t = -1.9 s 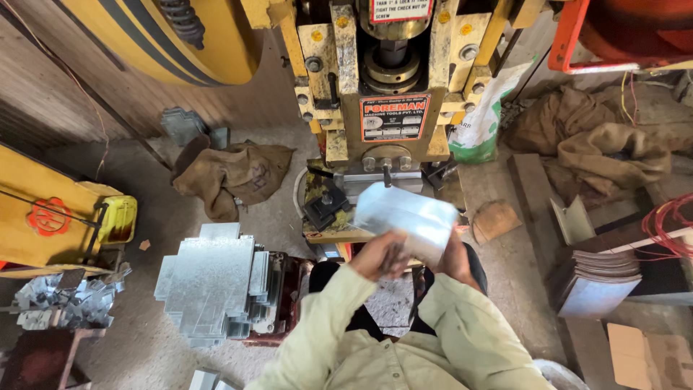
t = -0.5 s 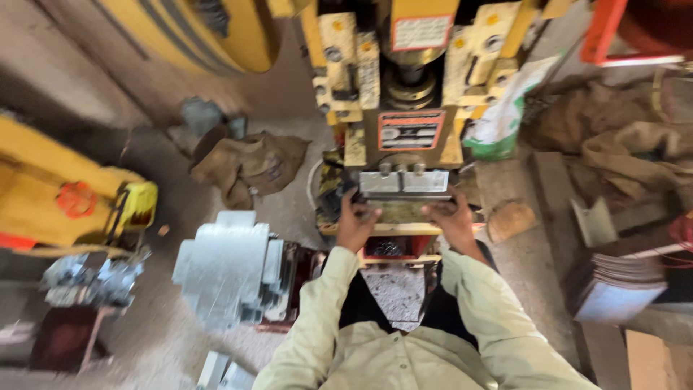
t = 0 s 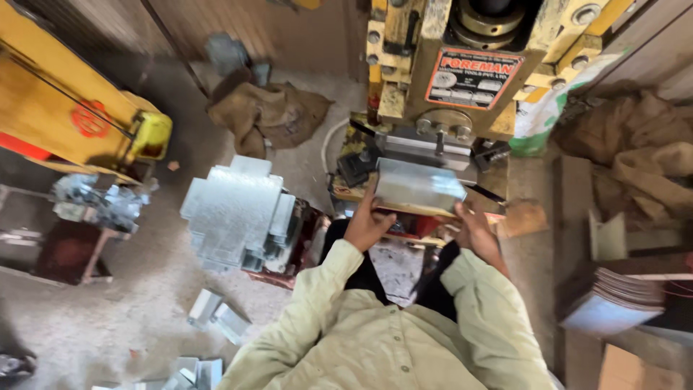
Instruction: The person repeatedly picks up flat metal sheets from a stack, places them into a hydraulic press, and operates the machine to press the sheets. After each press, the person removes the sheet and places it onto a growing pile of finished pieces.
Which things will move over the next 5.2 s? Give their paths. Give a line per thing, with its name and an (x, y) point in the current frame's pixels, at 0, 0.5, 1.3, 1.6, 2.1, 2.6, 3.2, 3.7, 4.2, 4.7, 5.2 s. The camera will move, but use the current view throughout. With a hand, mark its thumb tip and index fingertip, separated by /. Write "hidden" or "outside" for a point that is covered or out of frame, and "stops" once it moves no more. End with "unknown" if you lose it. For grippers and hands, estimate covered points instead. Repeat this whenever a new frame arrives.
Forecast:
galvanized metal sheet: (419, 186) (304, 244) hidden hidden hidden hidden hidden hidden hidden hidden hidden
galvanized metal sheet: (233, 209) (233, 209) (232, 209) (217, 199) (396, 238) (429, 197) (415, 189) (428, 199) (436, 192) (439, 180) (439, 191)
left hand: (394, 219)/(375, 176) (398, 271)/(397, 259) (210, 206)/(179, 200) (192, 187)/(166, 192) (354, 235)/(351, 237) (390, 207)/(379, 182) (396, 198)/(391, 183) (388, 215)/(390, 206) (386, 205)/(393, 199) (371, 203)/(392, 204) (397, 218)/(419, 207)
right hand: (460, 204)/(458, 195) (343, 250)/(344, 232) (370, 288)/(359, 282) (392, 290)/(389, 283) (422, 295)/(424, 271) (465, 222)/(464, 212) (450, 212)/(455, 200) (463, 232)/(472, 212) (480, 216)/(478, 203) (511, 204)/(484, 201) (438, 246)/(437, 244)

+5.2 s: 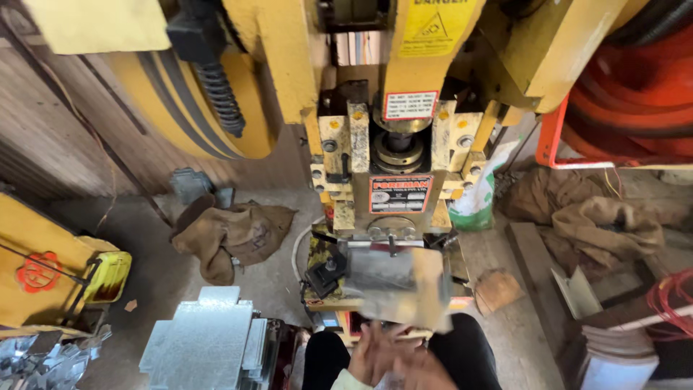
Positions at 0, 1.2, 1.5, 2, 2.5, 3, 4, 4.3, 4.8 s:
galvanized metal sheet: (398, 286) (391, 280) (391, 273) (385, 267) (388, 272) (388, 259) (388, 258) (387, 254) (393, 271)
left hand: (364, 322)/(384, 305) (337, 299)/(359, 312) (333, 301)/(361, 306) (362, 296)/(362, 286) (371, 322)/(376, 319) (387, 270)/(393, 288) (362, 283)/(355, 266) (360, 277)/(350, 258) (370, 283)/(354, 262)
right hand: (413, 343)/(411, 340) (447, 289)/(434, 297) (446, 269)/(430, 273) (405, 301)/(396, 302) (403, 303)/(398, 305) (427, 300)/(410, 301) (407, 284)/(424, 255) (409, 278)/(424, 255) (410, 282)/(429, 258)

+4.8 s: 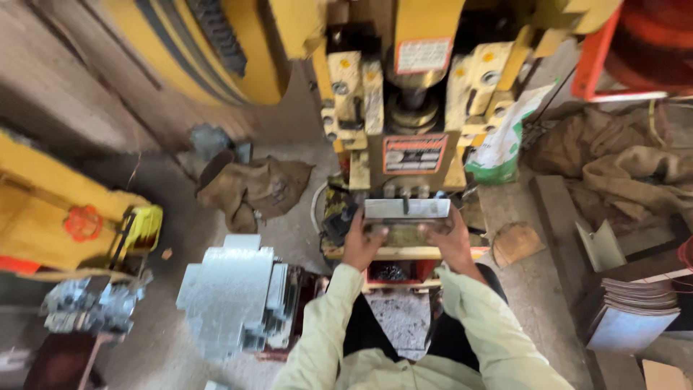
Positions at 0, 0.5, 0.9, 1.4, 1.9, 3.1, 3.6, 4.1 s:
galvanized metal sheet: (407, 217) (384, 252) outside hidden hidden hidden hidden hidden
galvanized metal sheet: (227, 290) (227, 290) (227, 290) (213, 278) (218, 273) (409, 229) (408, 223) (414, 234)
left hand: (383, 229)/(367, 209) (364, 304)/(357, 289) (356, 291)/(357, 280) (198, 270)/(163, 270) (196, 277)/(186, 281) (371, 245)/(372, 243) (352, 236)/(380, 243) (394, 264)/(387, 244)
right hand: (425, 227)/(446, 203) (414, 255)/(421, 240) (304, 376)/(296, 389) (399, 316)/(389, 315) (397, 319)/(388, 317) (457, 239)/(453, 228) (455, 208)/(442, 215) (423, 309)/(413, 308)

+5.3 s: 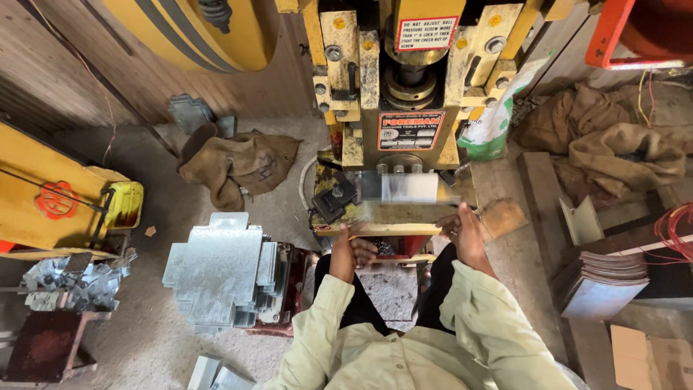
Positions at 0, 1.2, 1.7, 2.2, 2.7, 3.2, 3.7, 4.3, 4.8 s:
galvanized metal sheet: (403, 191) (395, 203) (396, 203) (393, 183) (399, 217) (395, 182) (396, 183) (399, 219) outside
left hand: (341, 224)/(366, 226) (359, 224)/(358, 207) (370, 262)/(386, 258) (402, 199)/(398, 213) (348, 208)/(368, 222) (365, 208)/(359, 193) (364, 204)/(349, 192) (373, 266)/(360, 240) (355, 251)/(354, 246)
right hand: (465, 202)/(448, 211) (404, 235)/(401, 234) (404, 232)/(402, 230) (444, 226)/(421, 233) (434, 210)/(439, 196) (416, 205)/(431, 184) (420, 205)/(438, 184) (431, 224)/(437, 215) (303, 386)/(289, 384)

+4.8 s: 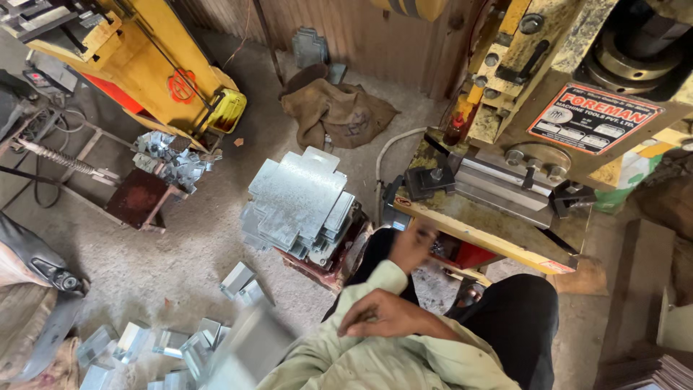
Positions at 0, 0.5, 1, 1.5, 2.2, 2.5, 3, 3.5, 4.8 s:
galvanized metal sheet: (293, 196) (274, 184) (330, 200) (493, 236) (504, 221) (512, 205) (521, 229) (505, 237) (516, 217)
left hand: (430, 239)/(430, 233) (275, 174)/(248, 164) (303, 190)/(303, 187) (446, 218)/(450, 218) (449, 212)/(457, 219) (437, 202)/(455, 222) (458, 235)/(484, 237) (456, 241)/(459, 239) (454, 215)/(474, 221)
right hand: (353, 334)/(340, 326) (462, 293)/(450, 281) (468, 289)/(458, 280) (515, 281)/(516, 270) (570, 255)/(548, 239) (589, 256)/(559, 237) (506, 272)/(496, 263) (533, 283)/(549, 264) (554, 244)/(549, 236)

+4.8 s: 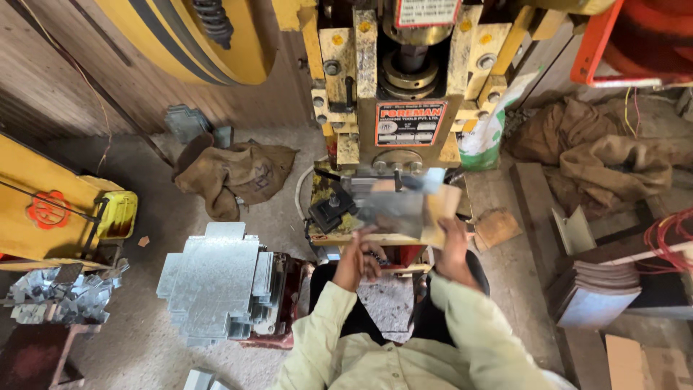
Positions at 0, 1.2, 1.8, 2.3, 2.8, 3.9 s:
galvanized metal sheet: (406, 211) (390, 209) (384, 196) (391, 238) (392, 200) (389, 232)
left hand: (352, 233)/(374, 229) (355, 252)/(367, 254) (390, 209)/(395, 223) (345, 221)/(357, 221) (362, 225)/(356, 211) (366, 270)/(346, 237)
right hand: (444, 220)/(439, 215) (398, 238)/(394, 240) (432, 237)/(411, 247) (438, 228)/(427, 219) (414, 226)/(431, 200) (429, 233)/(421, 228)

